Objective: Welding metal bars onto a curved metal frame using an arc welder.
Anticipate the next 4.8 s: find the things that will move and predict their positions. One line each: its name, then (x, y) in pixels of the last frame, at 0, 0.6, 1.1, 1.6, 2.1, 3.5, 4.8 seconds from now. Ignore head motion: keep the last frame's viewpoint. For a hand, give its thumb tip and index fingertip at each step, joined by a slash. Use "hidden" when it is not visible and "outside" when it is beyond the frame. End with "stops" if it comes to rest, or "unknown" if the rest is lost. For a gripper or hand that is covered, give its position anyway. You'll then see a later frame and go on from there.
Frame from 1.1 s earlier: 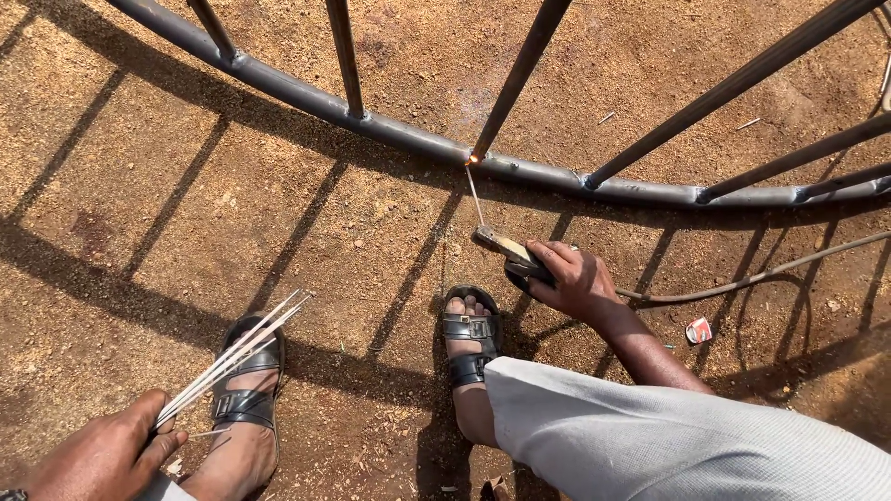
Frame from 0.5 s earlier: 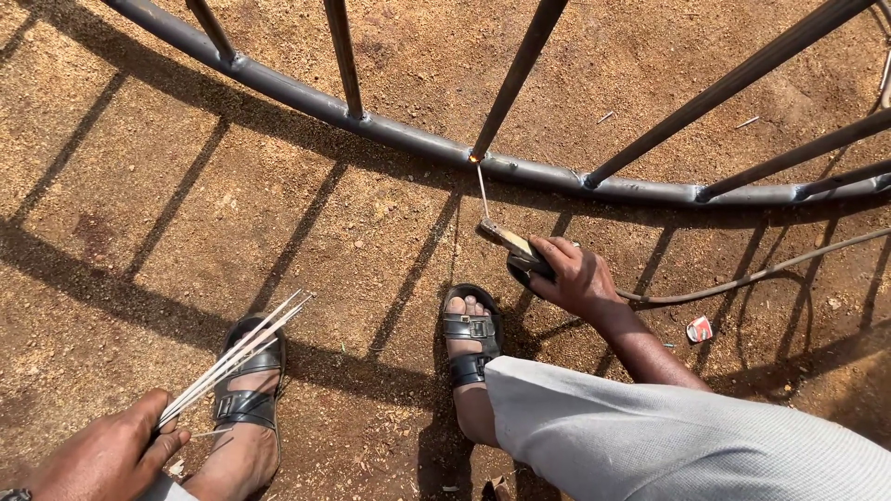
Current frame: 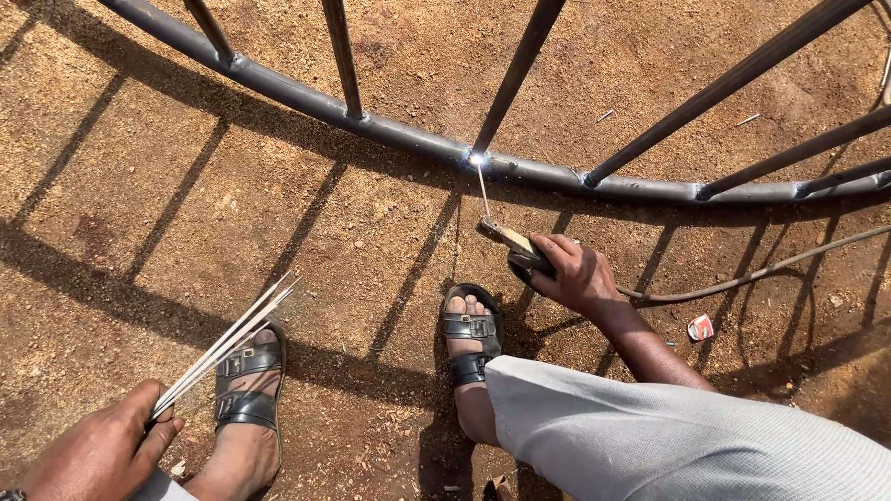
bundle of welding rods: (220, 349) (181, 343) (180, 347) (177, 348) (169, 343) (164, 334) (175, 335)
left hand: (171, 427)/(154, 422) (154, 430)/(136, 428) (152, 435)/(133, 434) (149, 435)/(129, 436) (144, 430)/(128, 428) (138, 418)/(119, 422) (141, 426)/(127, 422)
right hand: (532, 277)/(535, 234) (530, 276)/(532, 235) (529, 274)/(529, 233) (527, 273)/(527, 231) (530, 267)/(539, 247) (533, 261)/(533, 252) (515, 264)/(522, 249)

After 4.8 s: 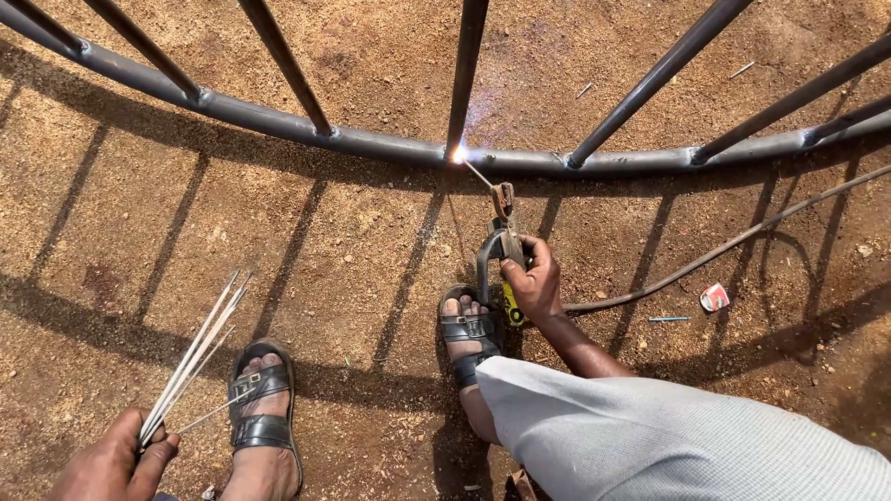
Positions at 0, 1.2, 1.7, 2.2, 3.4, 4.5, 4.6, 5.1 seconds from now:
welding electrode holder with rod: (507, 246) (493, 245) (493, 244) (478, 253) (484, 244) stops
right hand: (507, 260)/(515, 243) (496, 268)/(507, 243) (495, 267)/(505, 241) (491, 275)/(499, 249) (496, 268)/(502, 241) stops

